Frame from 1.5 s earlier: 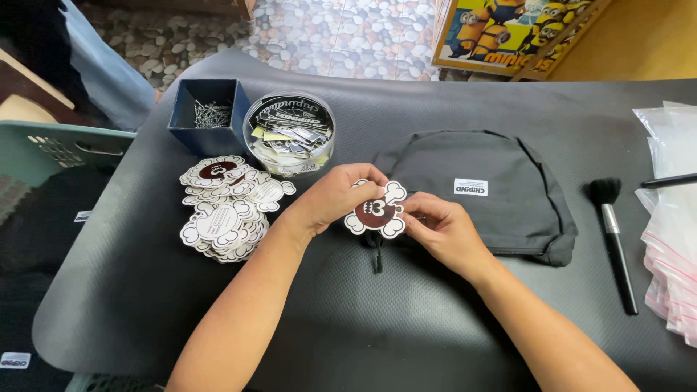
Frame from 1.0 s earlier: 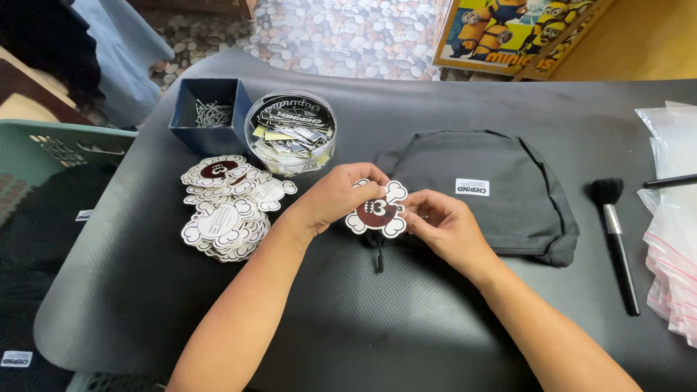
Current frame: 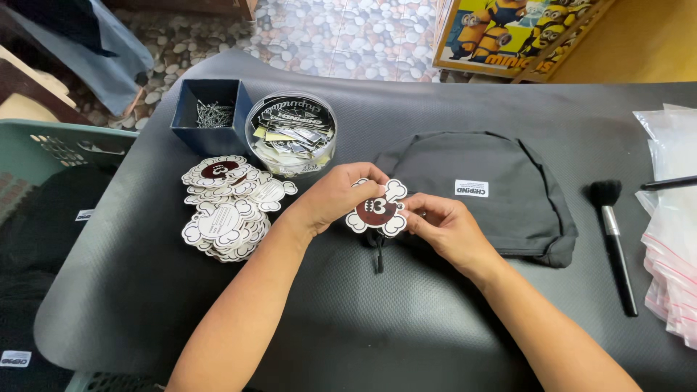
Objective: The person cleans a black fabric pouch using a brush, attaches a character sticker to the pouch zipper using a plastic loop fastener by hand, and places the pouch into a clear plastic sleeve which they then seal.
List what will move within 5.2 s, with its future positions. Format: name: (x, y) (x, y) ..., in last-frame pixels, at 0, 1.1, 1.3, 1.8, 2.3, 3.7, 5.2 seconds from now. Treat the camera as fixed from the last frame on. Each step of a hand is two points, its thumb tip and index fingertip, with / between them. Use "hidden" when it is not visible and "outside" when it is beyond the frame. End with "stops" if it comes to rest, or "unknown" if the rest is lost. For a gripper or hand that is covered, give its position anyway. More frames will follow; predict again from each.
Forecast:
skull and crossbones tag: (377, 209) (378, 212) (378, 210) (366, 211) (370, 212) (371, 226) (378, 232)
thin loop fastener: (401, 206) (395, 204) (395, 204) (397, 216) (394, 223) (402, 217) (413, 200)
left hand: (381, 190)/(386, 187) (384, 195)/(390, 190) (382, 193)/(388, 189) (373, 192)/(379, 193) (377, 192)/(376, 184) (398, 206)/(402, 201) (405, 203)/(406, 202)
right hand: (399, 216)/(395, 214) (402, 205)/(399, 219) (400, 204)/(392, 212) (403, 203)/(398, 202) (404, 201)/(398, 199) (421, 194)/(413, 182) (421, 195)/(421, 176)

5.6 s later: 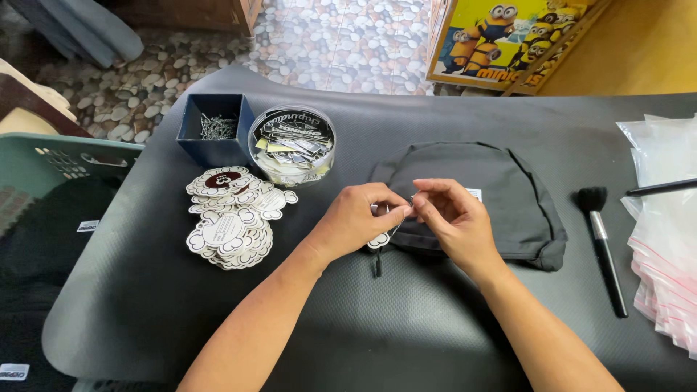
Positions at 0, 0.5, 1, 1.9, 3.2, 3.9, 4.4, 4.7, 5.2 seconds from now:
skull and crossbones tag: (378, 237) (374, 238) (384, 229) (386, 262) (380, 268) (391, 251) stops
thin loop fastener: (403, 218) (392, 209) (410, 211) (412, 213) (405, 222) (407, 213) (405, 225) (403, 217) (392, 216)
left hand: (403, 212)/(406, 208) (402, 212)/(401, 211) (401, 225)/(403, 218) (407, 225)/(407, 216) (400, 222)/(400, 224) (393, 223)/(393, 223) stops
right hand: (417, 200)/(417, 185) (409, 209)/(400, 199) (424, 201)/(420, 199) (420, 207)/(418, 207) (411, 229)/(410, 228) (423, 213)/(418, 219) (420, 230)/(411, 233) (415, 222)/(404, 216) (399, 227)/(393, 218)

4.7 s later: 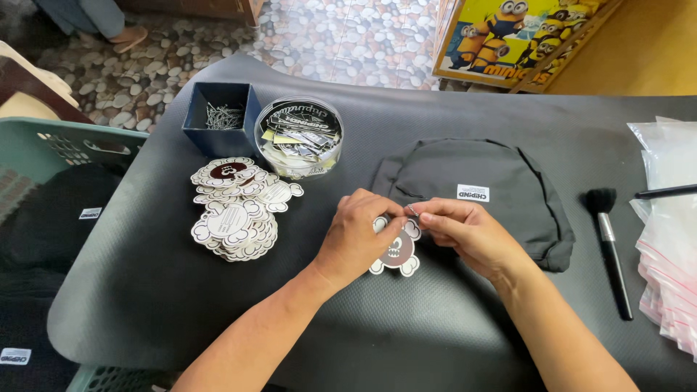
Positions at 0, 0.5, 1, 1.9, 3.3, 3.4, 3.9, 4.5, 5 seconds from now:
right hand: (422, 219)/(411, 213) (406, 223)/(400, 214) (404, 220)/(402, 217) (400, 221)/(399, 214) (403, 219)/(407, 215) (404, 218)/(405, 214) (404, 217)/(404, 213) (405, 217)/(405, 216) (411, 210)/(412, 214)

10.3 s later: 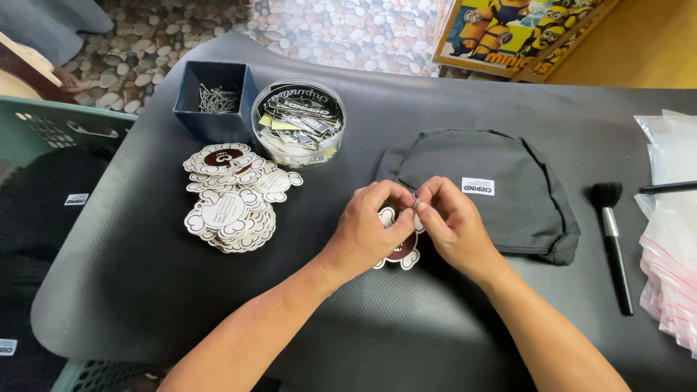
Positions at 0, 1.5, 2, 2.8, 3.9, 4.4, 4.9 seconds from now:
thin loop fastener: (416, 200) (419, 200) (419, 199) (419, 198) (414, 195) (415, 195) (406, 190)
left hand: (412, 213)/(410, 206) (418, 208)/(413, 205) (417, 209)/(413, 204) (417, 208)/(412, 204) (413, 202)/(410, 197) (417, 202)/(413, 197) (408, 199)/(406, 193)
right hand: (420, 205)/(422, 208) (422, 199)/(422, 204) (424, 200)/(424, 204) (426, 198)/(425, 201) (399, 220)/(407, 217) (396, 213)/(412, 222) (401, 234)/(415, 212)

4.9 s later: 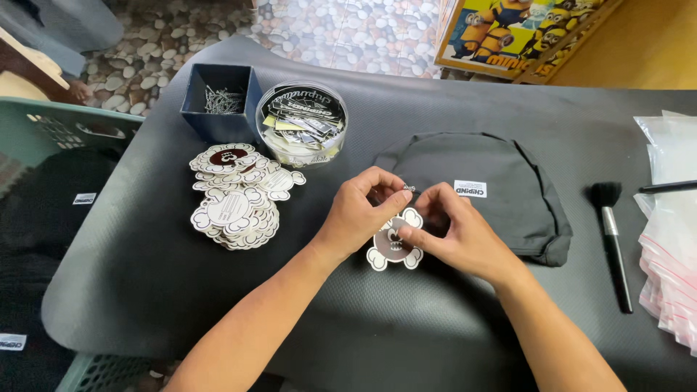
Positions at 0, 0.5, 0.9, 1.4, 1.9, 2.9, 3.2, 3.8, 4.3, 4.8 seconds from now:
skull and crossbones tag: (394, 238) (424, 242) (419, 207) (405, 208) stops
black makeup brush: (612, 243) (612, 243) (612, 243) (612, 243) (612, 243) (529, 145) (500, 142) (473, 172) (489, 161) (560, 167)
thin loop fastener: (407, 189) (400, 231) stops
left hand: (409, 198)/(407, 192) (403, 202)/(400, 196) (410, 207)/(399, 188) (389, 187)/(381, 173) (383, 190)/(377, 171) (399, 166)/(378, 157) (390, 157)/(381, 162) (393, 153)/(386, 160) (394, 154)/(387, 161) (396, 153)/(386, 167)
right hand: (402, 232)/(416, 211) (416, 221)/(415, 214) (437, 182)/(446, 152) (438, 185)/(447, 172) (515, 185)/(520, 176) (538, 184)/(539, 146) (514, 159)/(513, 145) (508, 169)/(505, 159) (517, 160)/(518, 153) (609, 146)/(609, 149)

